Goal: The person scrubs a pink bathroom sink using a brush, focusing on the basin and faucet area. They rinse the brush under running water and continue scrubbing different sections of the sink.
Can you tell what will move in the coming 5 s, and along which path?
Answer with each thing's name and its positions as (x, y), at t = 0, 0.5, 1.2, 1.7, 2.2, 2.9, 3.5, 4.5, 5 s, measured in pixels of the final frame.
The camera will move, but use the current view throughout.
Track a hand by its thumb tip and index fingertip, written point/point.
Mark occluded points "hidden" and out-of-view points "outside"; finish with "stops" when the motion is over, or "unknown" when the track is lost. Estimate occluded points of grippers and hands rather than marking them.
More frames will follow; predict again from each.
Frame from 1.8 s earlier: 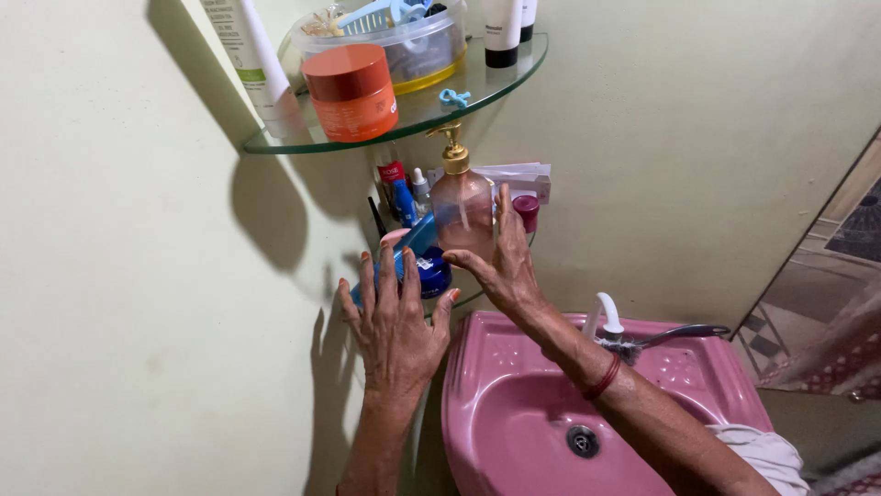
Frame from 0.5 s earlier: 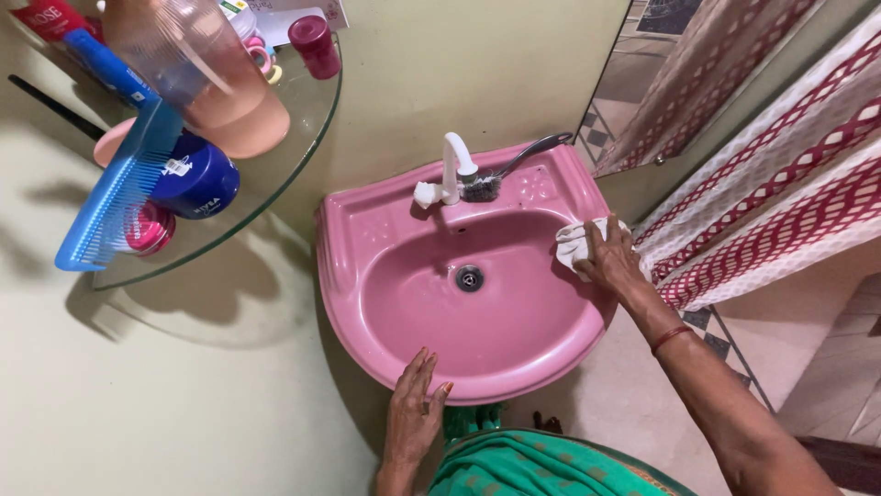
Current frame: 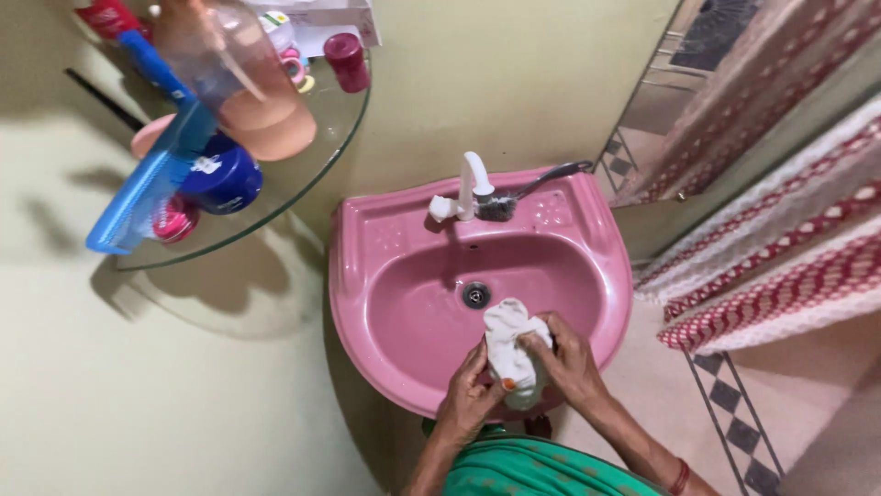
white cloth: (515, 350) (423, 354) (158, 162) (183, 189) stops
grey scrub brush with white bristles: (531, 185) (531, 185) (531, 185) (531, 185) (537, 190) (527, 258) (560, 253) (441, 281) (421, 284)
left hand: (506, 381)/(491, 337) (438, 372)/(440, 352) (150, 124)/(80, 121) (421, 386)/(368, 322) (469, 404)/(444, 366) (522, 353)/(515, 339) (565, 305)/(575, 316) (456, 331)/(469, 337) (440, 330)/(459, 334)
right hand: (529, 339)/(531, 330) (503, 364)/(493, 345) (502, 373)/(489, 352) (550, 214)/(554, 178) (547, 209)/(543, 179) (534, 270)/(536, 281) (556, 258)/(546, 261) (441, 288)/(437, 293) (420, 287)/(420, 295)

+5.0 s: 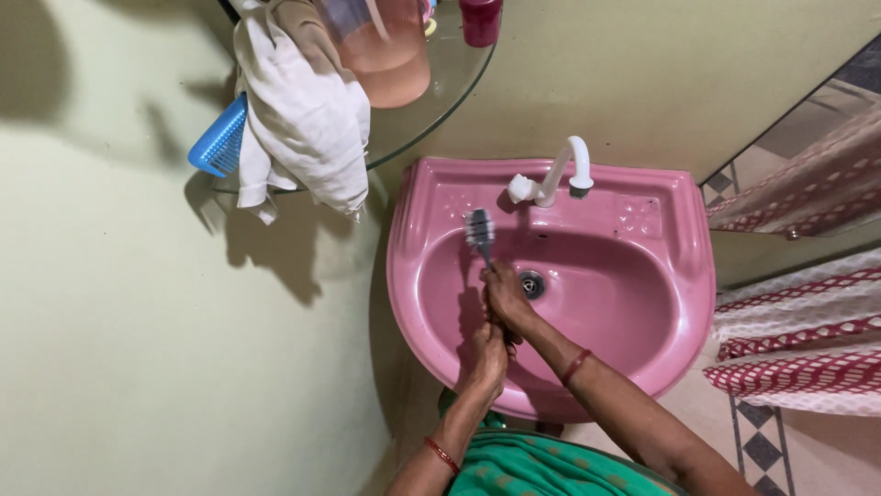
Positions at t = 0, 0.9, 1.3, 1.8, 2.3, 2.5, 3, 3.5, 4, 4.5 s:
grey scrub brush with white bristles: (490, 269) (476, 253) (460, 247) (447, 262) (451, 310) (436, 285) (443, 298) (451, 329) (446, 350) (542, 432)
left hand: (496, 319)/(514, 327) (484, 301)/(502, 312) (472, 290)/(490, 300) (464, 313)/(479, 322) (480, 368)/(490, 368) (466, 330)/(480, 334) (447, 359)/(455, 355) (448, 385)/(445, 376) (434, 379)/(442, 382) (466, 446)/(463, 431)
right hand: (487, 271)/(485, 280) (474, 254)/(469, 264) (457, 242)/(453, 254) (449, 265)/(445, 274) (448, 314)/(452, 320) (437, 289)/(444, 298) (439, 301)/(442, 308) (447, 328)/(451, 339) (452, 355)/(445, 370) (558, 441)/(559, 460)

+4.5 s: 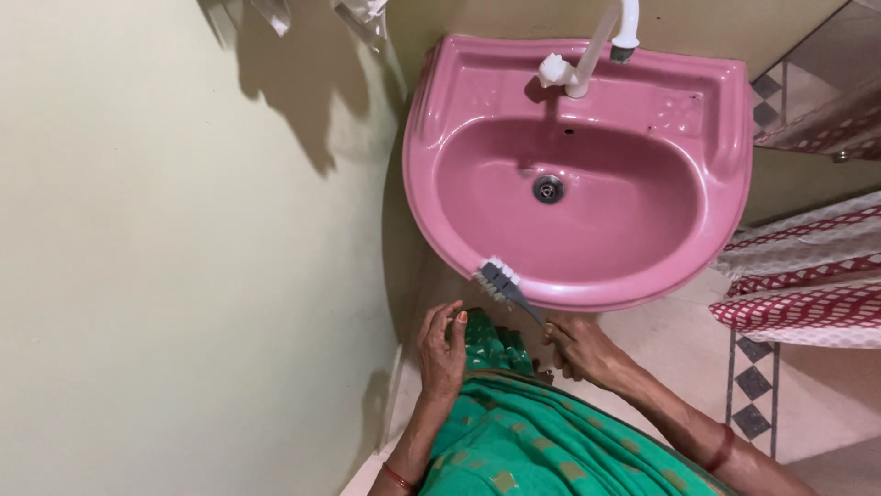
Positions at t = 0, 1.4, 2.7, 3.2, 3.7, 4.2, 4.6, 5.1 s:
grey scrub brush with white bristles: (537, 316) (605, 346) (707, 309) (713, 225) (742, 239) (736, 225) (753, 134) (703, 146)
left hand: (461, 315)/(459, 303) (497, 328)/(498, 316) (533, 332)/(533, 319) (532, 325)/(534, 312) (567, 286)/(568, 274) (605, 304)/(604, 295) (615, 321)/(610, 312) (588, 320)/(583, 311)
right hand: (552, 323)/(551, 343) (620, 361)/(613, 373) (717, 325)/(696, 337) (721, 234)/(702, 251) (749, 246)/(723, 258) (743, 230)/(720, 245) (757, 136)/(735, 158) (710, 152)/(689, 172)

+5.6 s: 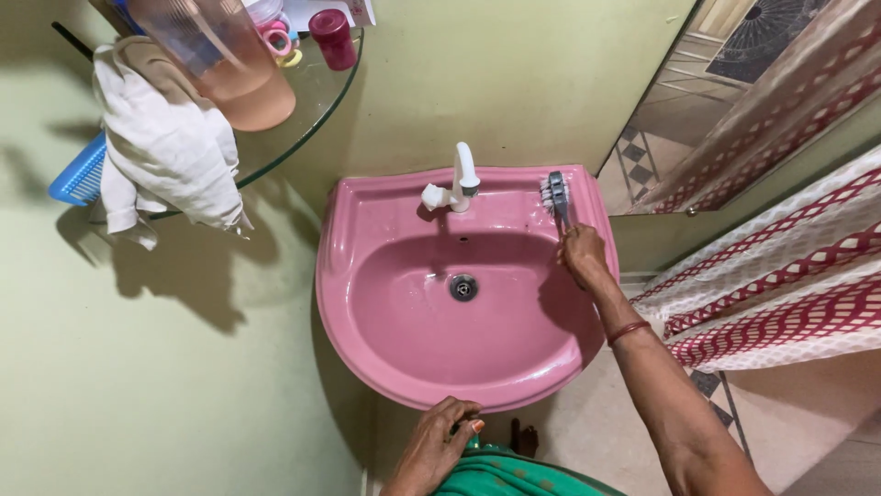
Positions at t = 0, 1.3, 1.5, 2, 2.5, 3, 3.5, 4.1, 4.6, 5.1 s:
grey scrub brush with white bristles: (566, 227) (524, 250) (566, 246) (518, 235) (480, 261) (440, 261) (414, 261) (390, 258) (383, 281) (378, 286)
left hand: (479, 423)/(476, 411) (481, 419)/(477, 405) (471, 416)/(466, 402) (467, 415)/(463, 403) (448, 418)/(443, 404) (431, 424)/(427, 406) (436, 414)/(434, 401) (422, 410)/(423, 397) (416, 410)/(415, 396) (404, 413)/(404, 400)
right hand: (572, 230)/(561, 242) (532, 259)/(527, 273) (571, 250)/(561, 265) (524, 239)/(516, 254) (484, 270)/(484, 284) (441, 269)/(448, 278) (416, 260)/(418, 280) (399, 256)/(394, 275) (391, 282)/(391, 302) (386, 289)/(385, 305)

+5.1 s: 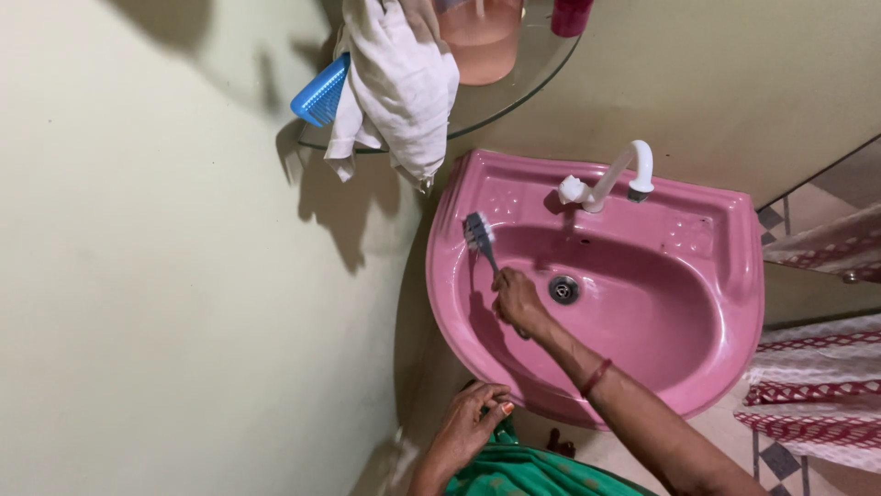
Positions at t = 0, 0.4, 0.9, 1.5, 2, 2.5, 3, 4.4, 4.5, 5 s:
grey scrub brush with white bristles: (496, 269) (516, 264) (515, 265) (619, 287) (541, 280) (651, 302) (536, 279) (502, 272) (510, 266) (486, 307)
left hand: (510, 405)/(506, 391) (514, 391)/(512, 376) (513, 316)/(525, 326) (597, 335)/(608, 352) (542, 333)/(551, 343) (627, 347)/(630, 369) (540, 327)/(551, 338) (517, 327)/(531, 331) (511, 336)/(521, 339) (523, 381)/(530, 375)
right hand: (503, 274)/(496, 290) (522, 269)/(516, 282) (511, 268)/(501, 277) (610, 291)/(602, 295) (539, 288)/(529, 295) (644, 305)/(633, 308) (533, 283)/(525, 293) (502, 276)/(494, 290) (509, 270)/(500, 283) (485, 314)/(480, 331)

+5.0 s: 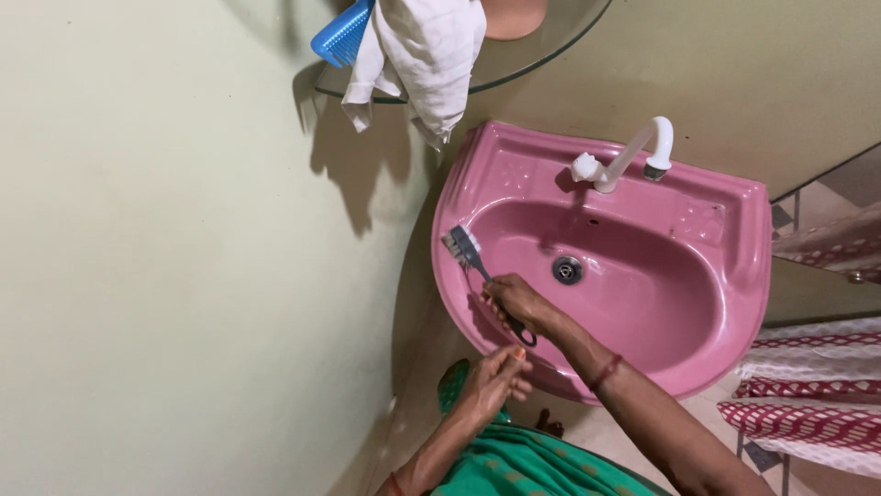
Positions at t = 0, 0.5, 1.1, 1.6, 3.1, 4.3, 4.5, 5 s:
grey scrub brush with white bristles: (489, 280) (471, 287) (469, 278) (496, 363) (549, 435) (692, 471) (750, 420) (732, 432)
left hand: (520, 353)/(527, 349) (490, 343)/(502, 350) (485, 334)/(502, 348) (521, 424)/(536, 439) outside (580, 469)/(583, 468) (585, 470)/(588, 470) (570, 458)/(572, 456)
right hand: (488, 287)/(481, 303) (471, 295)/(466, 311) (468, 285)/(461, 299) (494, 370)/(493, 389) (548, 441)/(545, 456) (694, 482)/(681, 491) (744, 423)/(730, 432) (732, 432)/(717, 443)

